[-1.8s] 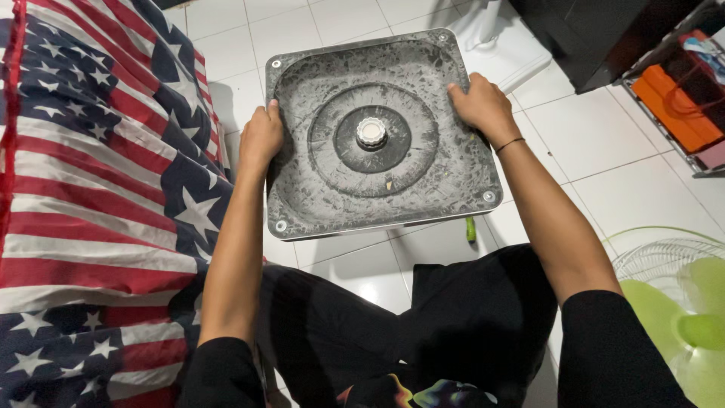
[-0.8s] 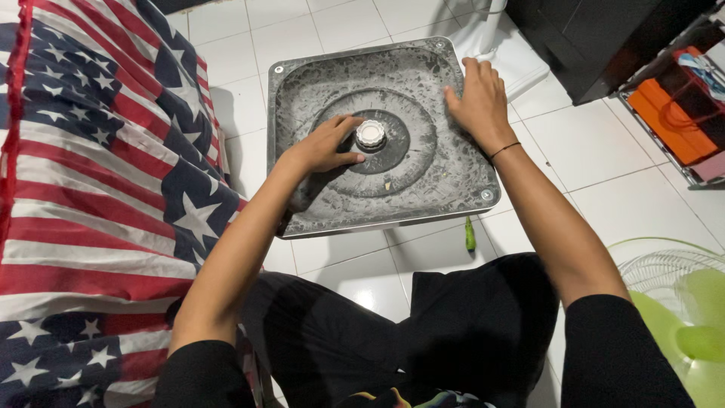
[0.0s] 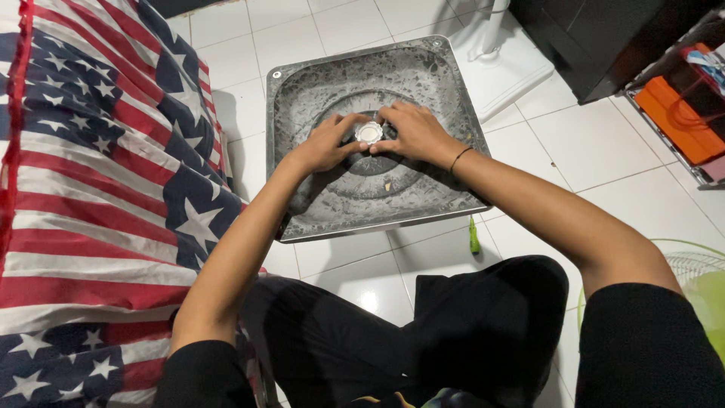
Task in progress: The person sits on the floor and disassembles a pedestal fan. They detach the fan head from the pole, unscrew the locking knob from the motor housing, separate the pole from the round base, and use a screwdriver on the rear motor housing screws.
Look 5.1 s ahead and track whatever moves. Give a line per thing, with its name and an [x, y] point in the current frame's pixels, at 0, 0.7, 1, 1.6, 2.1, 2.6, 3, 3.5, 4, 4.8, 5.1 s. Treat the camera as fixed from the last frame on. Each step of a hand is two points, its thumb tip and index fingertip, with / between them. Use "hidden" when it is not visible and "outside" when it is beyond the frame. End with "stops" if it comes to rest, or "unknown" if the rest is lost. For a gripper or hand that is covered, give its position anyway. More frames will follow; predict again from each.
left hand: [367, 148]/[368, 119] [362, 160]/[360, 122] [362, 158]/[350, 121] [361, 163]/[358, 119] [361, 163]/[354, 117] stops
right hand: [371, 154]/[381, 122] [377, 153]/[378, 118] [376, 149]/[378, 120] [372, 152]/[376, 121] [372, 148]/[379, 115] [374, 152]/[382, 123] [383, 141]/[378, 108] [374, 151]/[379, 115] [389, 131]/[378, 111] [388, 133]/[379, 109] [375, 151]/[377, 109]

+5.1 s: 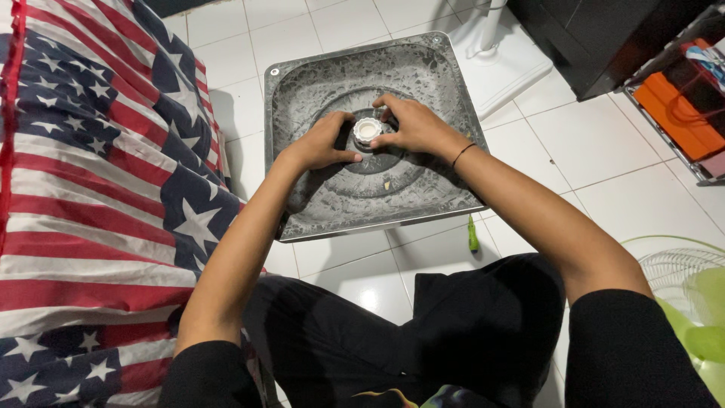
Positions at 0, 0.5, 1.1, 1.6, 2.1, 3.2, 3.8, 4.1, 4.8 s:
white plastic locking nut: [367, 130] [368, 130] [367, 130] [367, 130] [366, 130] [366, 129] [389, 121] [495, 117] [676, 225]
white fan pole: hidden hidden hidden hidden hidden hidden hidden [405, 231] [408, 208]
left hand: [360, 161]/[352, 118] [360, 161]/[351, 118] [360, 162]/[350, 118] [360, 161]/[351, 118] [360, 162]/[351, 118] [362, 157]/[359, 116] [362, 157]/[370, 121] [362, 154]/[368, 122] [366, 156]/[363, 121]
right hand: [374, 148]/[377, 106] [370, 152]/[381, 116] [372, 139]/[383, 116] [393, 122]/[384, 111] [374, 157]/[363, 116] [375, 141]/[370, 119] [398, 123]/[395, 109] [504, 119]/[503, 106] [685, 228]/[689, 224]

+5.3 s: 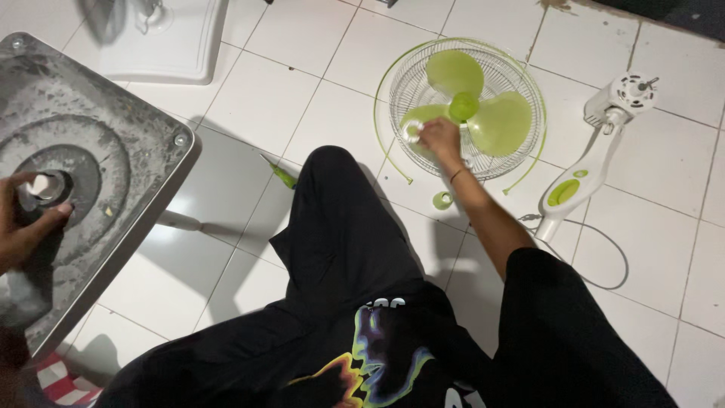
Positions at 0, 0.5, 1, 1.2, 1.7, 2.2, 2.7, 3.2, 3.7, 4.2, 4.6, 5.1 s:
square white fan base with gray underside: [62, 187] [55, 172] [49, 173] [49, 182] [56, 195] [48, 201] [62, 202] [63, 212] [30, 215] [55, 212] [74, 216] [85, 221]
white plastic locking nut: [412, 131] [413, 193] [413, 194] [417, 194] hidden hidden hidden hidden hidden hidden hidden hidden
white fan pole: [179, 221] [174, 208] [174, 211] [178, 216] [185, 246] [34, 202] [52, 205] [61, 214] [49, 220] [67, 215] outside [1, 177]
left hand: [71, 211]/[38, 190] [71, 220]/[36, 199] [68, 221]/[29, 200] [66, 211]/[28, 188] [75, 218]/[21, 191] [65, 230]/[13, 201] outside outside outside outside outside outside
right hand: [419, 130]/[424, 126] [417, 190]/[418, 186] [418, 188]/[420, 188] [418, 179]/[421, 182] [238, 104]/[233, 103] [42, 117]/[58, 50] [85, 109]/[97, 99] [71, 107]/[89, 105] [71, 85]/[87, 92] [109, 113]/[111, 115] [125, 132]/[115, 139] [130, 132]/[126, 142]

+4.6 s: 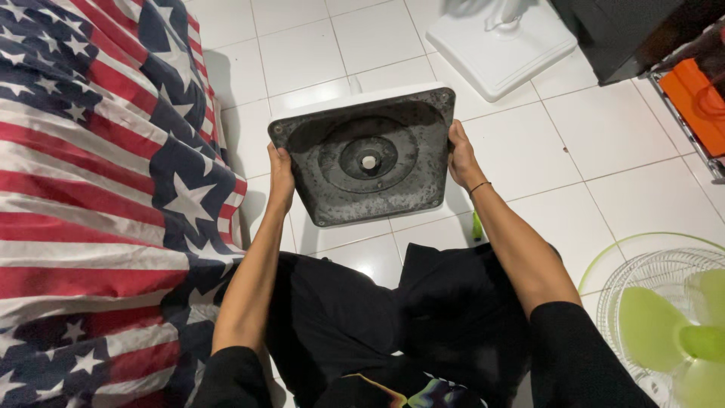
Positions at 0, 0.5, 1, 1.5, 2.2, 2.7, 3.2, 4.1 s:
square white fan base with gray underside: [366, 155] [364, 161] [366, 170] [366, 170] [367, 194] [366, 190] stops
white fan pole: [356, 88] [352, 92] [358, 101] [347, 72] [344, 90] [352, 119] [358, 140] [353, 136]
left hand: [280, 148]/[281, 135] [277, 150]/[286, 140] [272, 132]/[301, 145] [275, 171]/[288, 160] [312, 199]/[306, 221] [323, 206]/[309, 213] [326, 208]/[307, 211] [372, 200]/[335, 175]
right hand: [452, 121]/[436, 118] [451, 121]/[434, 120] [450, 101]/[435, 134] [451, 136]/[437, 134] [430, 182]/[436, 186] [420, 188]/[436, 186] [417, 196]/[432, 194] [330, 137]/[353, 98]

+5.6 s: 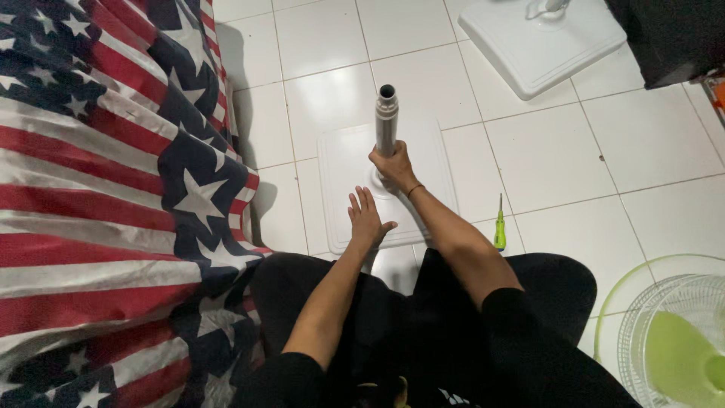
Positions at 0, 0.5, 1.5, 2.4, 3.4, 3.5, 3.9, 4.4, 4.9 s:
right hand: [371, 151]/[374, 156] [362, 138]/[379, 126] [368, 136]/[383, 129] [365, 129]/[389, 109] [369, 105]/[377, 112] [372, 110]/[377, 118] [365, 126]/[371, 127] [371, 139]/[376, 142] [374, 136]/[383, 126]

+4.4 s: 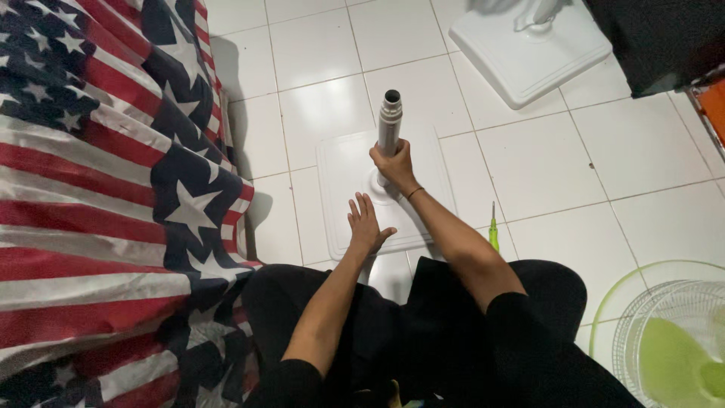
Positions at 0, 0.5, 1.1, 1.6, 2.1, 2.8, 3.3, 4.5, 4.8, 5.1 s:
white fan pole: [389, 141] [389, 141] [387, 142] [388, 138] [390, 136] [390, 137] [390, 134] [387, 108] [399, 98] [440, 111]
left hand: [396, 230]/[363, 196] [398, 231]/[365, 194] [404, 230]/[364, 195] [405, 228]/[365, 194] [405, 229]/[366, 193] [405, 229]/[366, 193] [406, 229]/[367, 193] [405, 228]/[366, 192] [405, 227]/[366, 191] [387, 219]/[367, 184]
right hand: [370, 149]/[375, 152] [373, 147]/[382, 137] [372, 147]/[377, 148] [371, 148]/[378, 152] [371, 143]/[382, 132] [374, 155]/[380, 157] [375, 154]/[379, 154] [366, 121]/[374, 134] [373, 109]/[381, 116] [425, 117]/[430, 115]

